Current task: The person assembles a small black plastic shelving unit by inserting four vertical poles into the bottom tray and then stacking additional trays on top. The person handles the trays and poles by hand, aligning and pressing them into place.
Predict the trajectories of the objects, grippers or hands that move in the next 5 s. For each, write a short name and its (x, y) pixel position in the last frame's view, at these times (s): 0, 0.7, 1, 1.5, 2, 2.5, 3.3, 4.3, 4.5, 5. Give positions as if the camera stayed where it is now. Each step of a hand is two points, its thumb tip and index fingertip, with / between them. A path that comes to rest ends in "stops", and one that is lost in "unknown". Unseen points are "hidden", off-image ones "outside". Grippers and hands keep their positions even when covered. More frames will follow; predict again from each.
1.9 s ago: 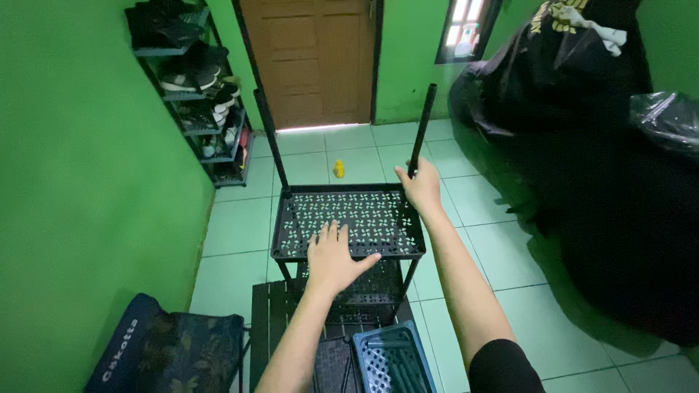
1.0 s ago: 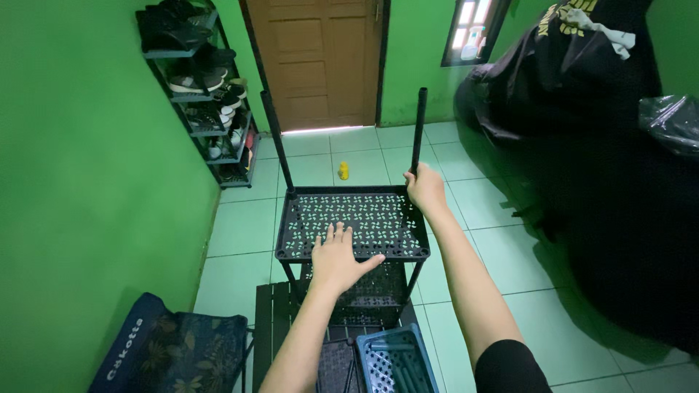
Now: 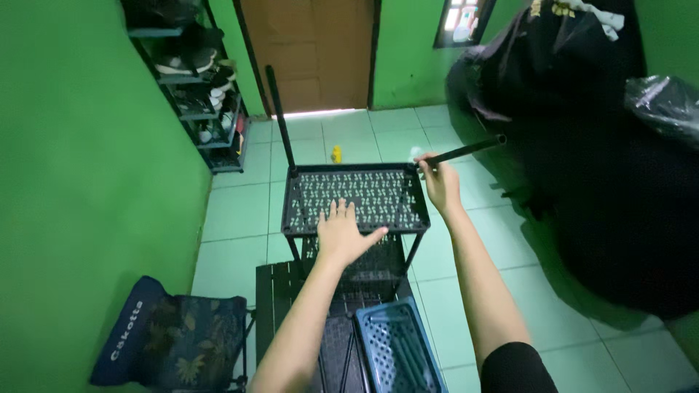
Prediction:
black plastic pole: (463, 151) (421, 294) (345, 343) (348, 358) stops
black plastic pole: (281, 117) (281, 117) (281, 117) (281, 117) (281, 117) (281, 117) (305, 119) (287, 132) (283, 151) (359, 149)
left hand: (385, 233)/(347, 202) (326, 313)/(303, 266) (287, 360)/(269, 309) (260, 377)/(240, 325) (274, 353)/(250, 305) (334, 262)/(305, 216) (338, 252)/(319, 222) (338, 256)/(320, 224) (339, 258)/(321, 225) (335, 257)/(314, 211)
right hand: (420, 164)/(420, 159) (379, 307)/(380, 305) (338, 374)/(345, 368) outside (340, 374)/(350, 359) (374, 221)/(376, 212) (300, 156)/(309, 153) (302, 163)/(309, 159) (301, 167)/(308, 163) (350, 214)/(358, 197)

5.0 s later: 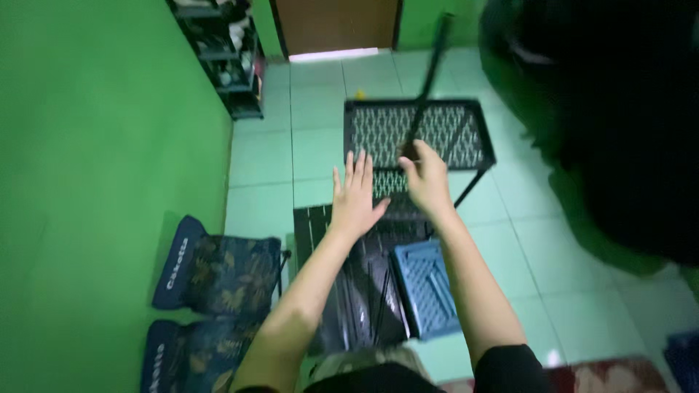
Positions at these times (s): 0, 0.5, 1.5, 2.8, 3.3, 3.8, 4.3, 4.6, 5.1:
black plastic pole: (427, 85) (396, 292) hidden hidden hidden hidden hidden hidden hidden
black perforated plastic tray: (416, 133) (416, 133) (416, 133) (424, 130) (420, 132) (421, 130) (422, 123) stops
left hand: (387, 202)/(367, 156) (354, 292)/(336, 251) (373, 269)/(346, 227) (349, 169)/(356, 161) (346, 169)/(355, 163) (347, 168)/(356, 161) (348, 167)/(359, 170) (349, 166)/(360, 172) (343, 185)/(342, 173)
right hand: (404, 158)/(412, 141) (389, 318)/(397, 315) (407, 305)/(416, 298) (491, 126)/(489, 119) (490, 125)/(488, 120) (493, 124)/(488, 120) (497, 114)/(493, 110) (502, 109)/(498, 104) (516, 138)/(511, 127)

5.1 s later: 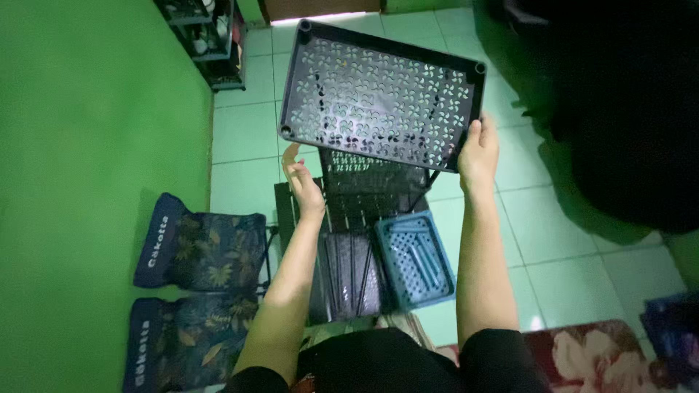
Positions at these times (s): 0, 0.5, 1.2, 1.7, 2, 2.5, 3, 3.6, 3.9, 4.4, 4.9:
black perforated plastic tray: (382, 99) (339, 212) (341, 284) (351, 271) (350, 272) (359, 282) stops
black plastic pole: (431, 180) (431, 180) (431, 180) (431, 180) (431, 180) (431, 180) (431, 180) (431, 180) (431, 180) (446, 171) (445, 171)
left hand: (296, 166)/(298, 152) (243, 228)/(263, 215) (257, 276)/(251, 262) (258, 280)/(255, 266) (262, 281)/(258, 267) (271, 277)/(267, 263) (338, 267)/(323, 243) (380, 225)/(366, 190) (381, 228)/(365, 195) (373, 233)/(368, 199) (375, 237)/(368, 199)
right hand: (476, 121)/(473, 107) (416, 253)/(416, 247) (347, 328)/(350, 324) (351, 316)/(356, 320) (353, 315)/(358, 318) (358, 317)/(369, 329) (389, 293)/(396, 290) (424, 224)/(426, 220) (428, 208)/(436, 201) (429, 176)/(427, 179) (426, 176)/(425, 187)

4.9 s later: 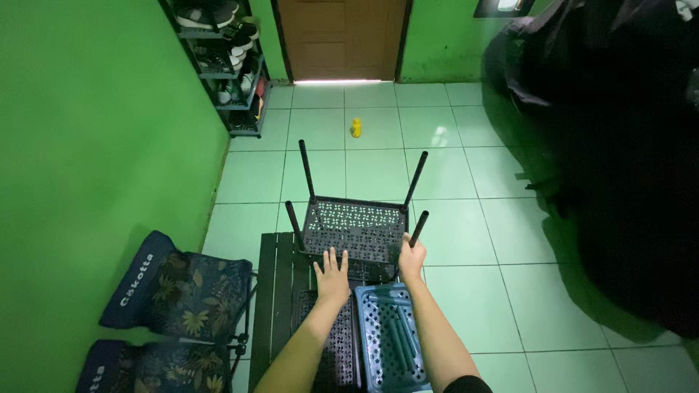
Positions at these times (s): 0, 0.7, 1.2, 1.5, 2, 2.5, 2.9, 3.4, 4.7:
black plastic pole: (417, 231) (411, 230) (380, 229) (414, 233) (352, 252) (317, 313) (305, 331) hidden hidden
left hand: (348, 291)/(344, 250) (345, 289)/(344, 251) (344, 287)/(344, 250) (343, 285)/(343, 251) (359, 278)/(355, 259) (304, 319)/(292, 288) (258, 338)/(245, 308) (311, 318)/(291, 279) (354, 280)/(345, 248)
right hand: (405, 234)/(403, 244) (400, 233)/(400, 244) (382, 243)/(385, 245) (394, 239)/(396, 245) (355, 283)/(354, 271) (310, 350)/(320, 350) (309, 364)/(315, 365) (342, 332)/(345, 330) (399, 198)/(408, 194)

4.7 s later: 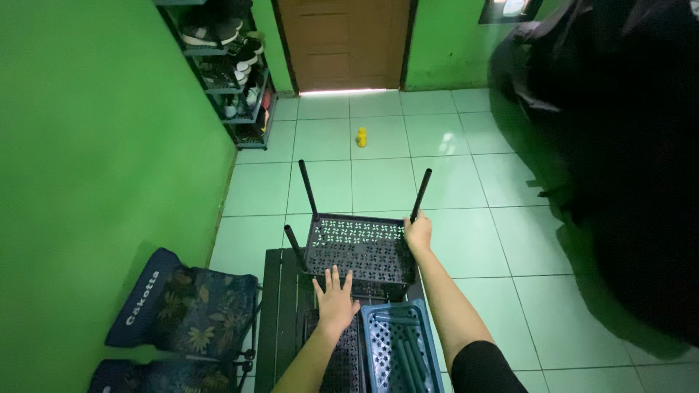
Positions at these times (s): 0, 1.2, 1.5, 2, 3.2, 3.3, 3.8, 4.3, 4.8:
black plastic pole: (421, 195) (452, 210) (443, 242) (341, 318) hidden hidden hidden hidden hidden
left hand: (358, 305)/(349, 271) (352, 308)/(345, 269) (355, 306)/(344, 266) (350, 332)/(348, 314) (287, 324)/(274, 296) (295, 306)/(283, 281) (313, 256)/(296, 238) (309, 246)/(304, 245) (309, 244)/(305, 243)
right hand: (404, 216)/(414, 212) (415, 212)/(416, 215) (411, 241)/(410, 240) (342, 339)/(344, 331) (336, 353)/(356, 337) (348, 327)/(366, 310) (351, 259)/(367, 239) (351, 260)/(366, 248) (352, 261)/(366, 248)

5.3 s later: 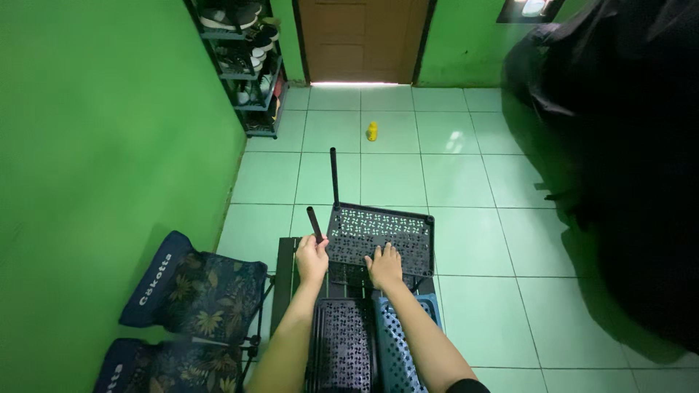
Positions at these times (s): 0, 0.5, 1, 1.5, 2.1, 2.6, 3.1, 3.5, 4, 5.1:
black plastic pole: (316, 228) (314, 231) (311, 226) (321, 242) (314, 301) (324, 336) hidden hidden hidden hidden
black plastic pole: (334, 175) (334, 175) (334, 175) (334, 175) (334, 175) (334, 175) (334, 175) (334, 175) (344, 174) (385, 181)
left hand: (324, 240)/(322, 237) (321, 243)/(323, 239) (321, 240)/(320, 237) (344, 262)/(341, 257) (327, 323)/(313, 296) (282, 353)/(259, 311) (315, 331)/(297, 285) (362, 290)/(346, 249) (362, 294)/(350, 257) (360, 295)/(352, 256)
right hand: (366, 257)/(379, 245) (366, 256)/(381, 244) (365, 256)/(379, 244) (369, 255)/(379, 238) (329, 334)/(334, 327) (335, 364)/(346, 341) (345, 319)/(356, 304) (361, 219)/(367, 205) (337, 192)/(349, 180) (368, 185)/(363, 192)

